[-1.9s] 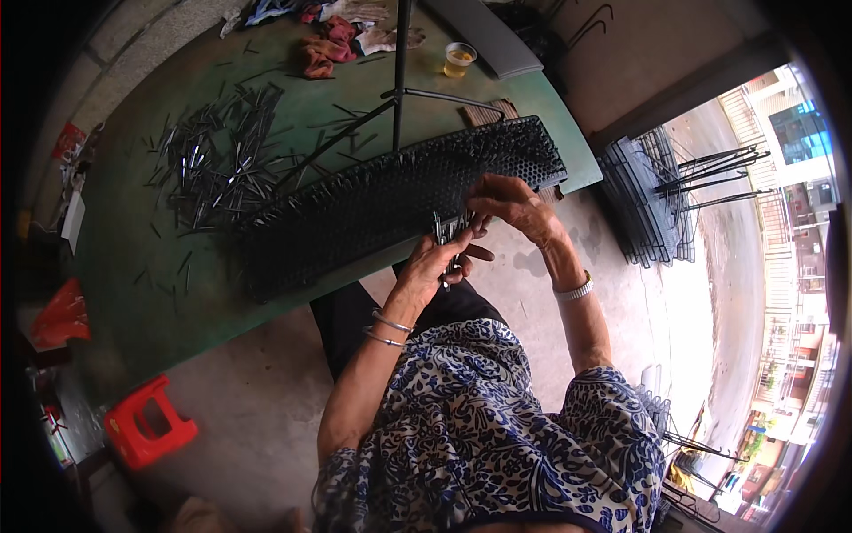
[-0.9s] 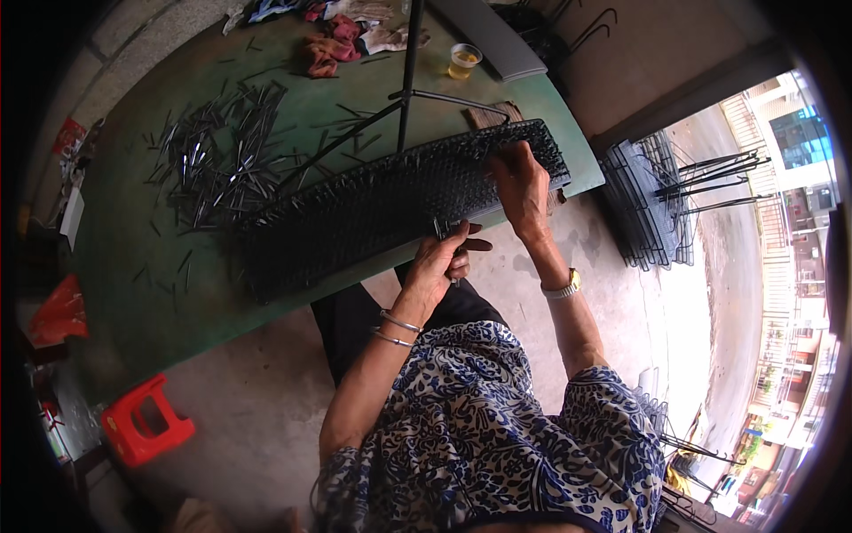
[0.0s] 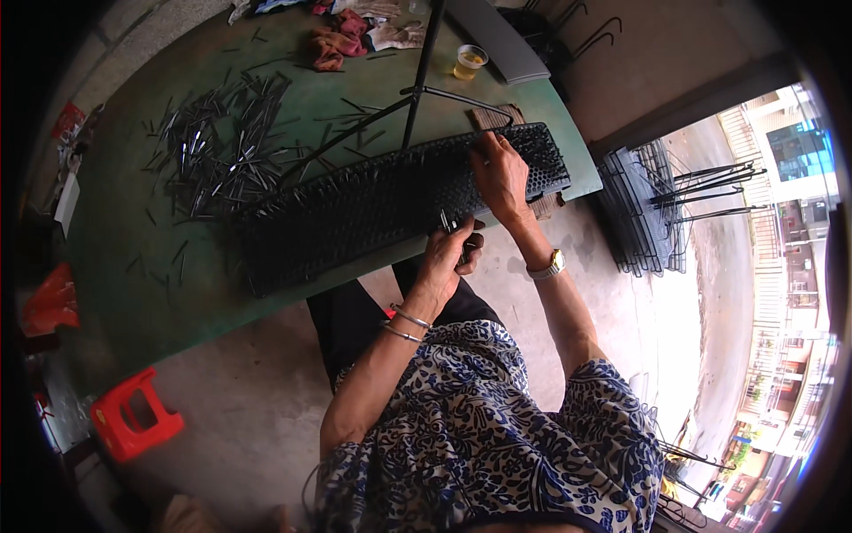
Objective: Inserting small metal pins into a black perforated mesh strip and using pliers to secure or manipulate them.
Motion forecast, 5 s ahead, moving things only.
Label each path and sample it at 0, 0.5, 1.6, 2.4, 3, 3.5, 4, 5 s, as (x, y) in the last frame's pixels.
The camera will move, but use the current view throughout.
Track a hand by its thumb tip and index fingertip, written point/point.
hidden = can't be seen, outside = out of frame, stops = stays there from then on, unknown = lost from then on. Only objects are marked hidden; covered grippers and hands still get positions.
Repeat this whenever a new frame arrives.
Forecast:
right hand: (475, 151)/(482, 144) (475, 151)/(479, 145) (477, 154)/(475, 146) (473, 161)/(473, 148) (488, 207)/(481, 200) (478, 153)/(483, 150) (472, 152)/(477, 146) (469, 155)/(470, 150)

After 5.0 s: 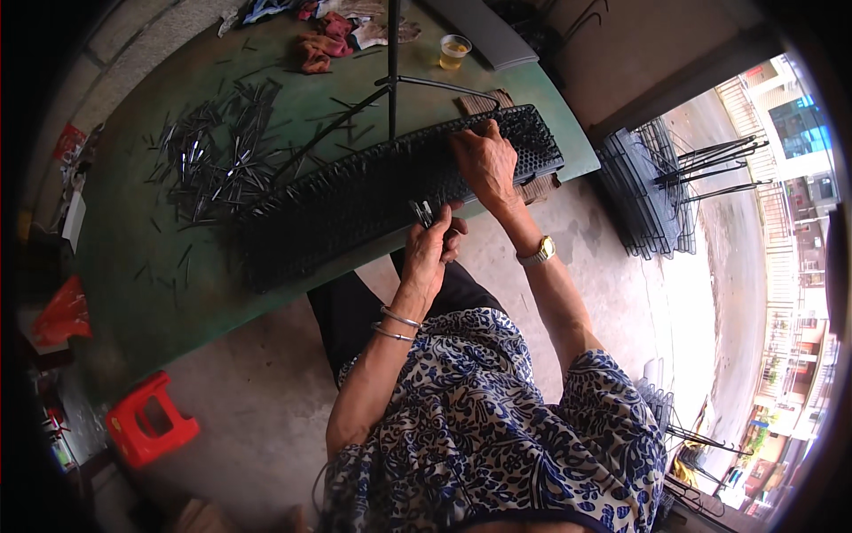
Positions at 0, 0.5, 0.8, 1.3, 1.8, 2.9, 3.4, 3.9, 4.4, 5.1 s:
right hand: (455, 142)/(456, 137) (464, 198)/(458, 194) (480, 156)/(481, 155) (471, 145)/(474, 143) (464, 146)/(469, 144) (458, 200)/(456, 195) (493, 155)/(493, 152) (486, 146)/(488, 143) (471, 152)/(470, 141) (486, 163)/(485, 162)

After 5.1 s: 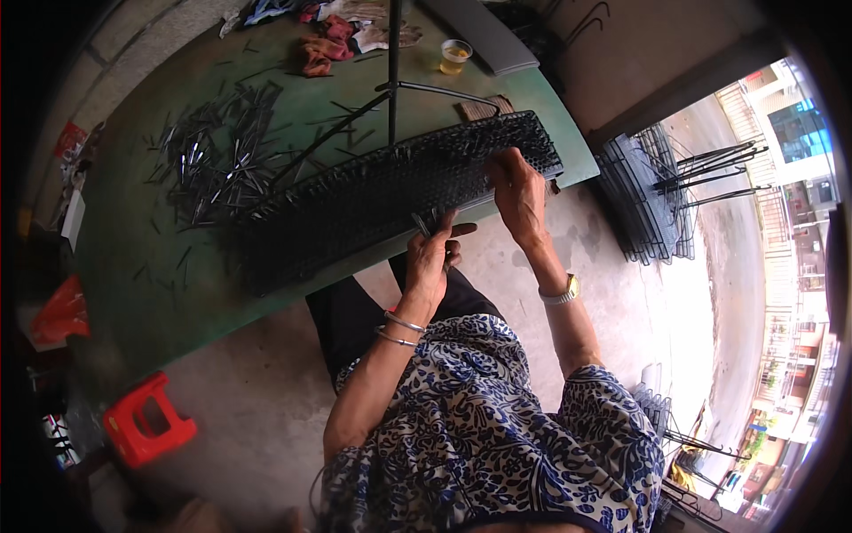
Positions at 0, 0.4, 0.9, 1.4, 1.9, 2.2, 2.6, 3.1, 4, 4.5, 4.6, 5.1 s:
left hand: (452, 220)/(459, 217) (458, 217)/(463, 218) (462, 219)/(467, 217) (460, 222)/(466, 224) (448, 214)/(462, 227) (440, 204)/(454, 219) (452, 213)/(462, 218) (447, 214)/(459, 217) stops
right hand: (488, 169)/(486, 168) (475, 157)/(476, 150) (463, 205)/(455, 202) (459, 207)/(454, 207) (458, 206)/(455, 209) (475, 153)/(473, 156) (458, 145)/(462, 145) (457, 144)/(457, 139) (449, 146)/(445, 142) (442, 148)/(440, 139) (444, 149)/(442, 140) (449, 158)/(451, 145)

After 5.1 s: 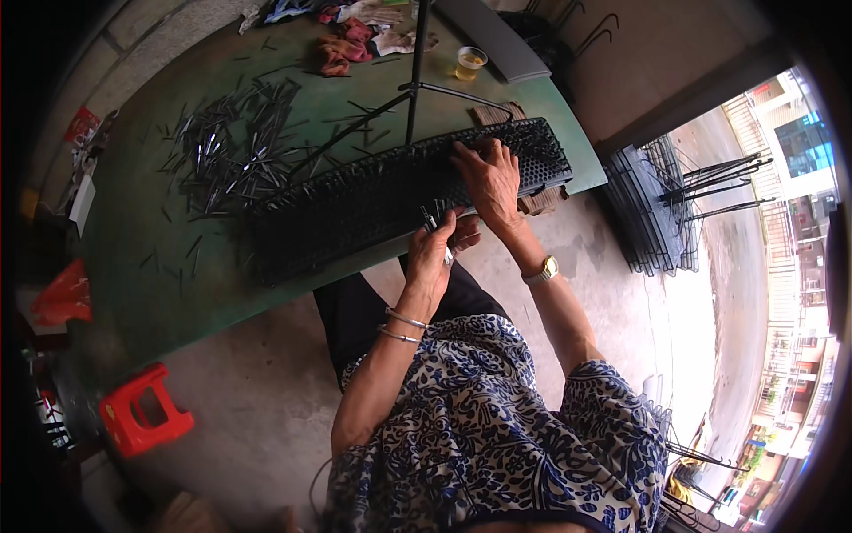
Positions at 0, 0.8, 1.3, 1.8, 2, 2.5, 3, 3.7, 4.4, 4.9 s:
bunch of small dark metal pins: (435, 217) (444, 227) (445, 227) (442, 221) (447, 220) (450, 225) (446, 221) (445, 218) stops
left hand: (454, 211)/(465, 210) (464, 220)/(469, 216) (455, 212)/(469, 218) (455, 212)/(470, 219) (459, 212)/(476, 220) (465, 218)/(482, 227) (464, 218)/(474, 232) (458, 217)/(469, 219) (445, 213)/(458, 219) (453, 216)/(461, 216)
right hand: (461, 160)/(464, 147) (478, 205)/(472, 202) (487, 162)/(487, 157) (478, 162)/(477, 155) (474, 165)/(471, 157) (472, 215)/(466, 208) (480, 161)/(480, 157) (453, 156)/(452, 145) (479, 163)/(480, 163) (468, 162)/(465, 151)

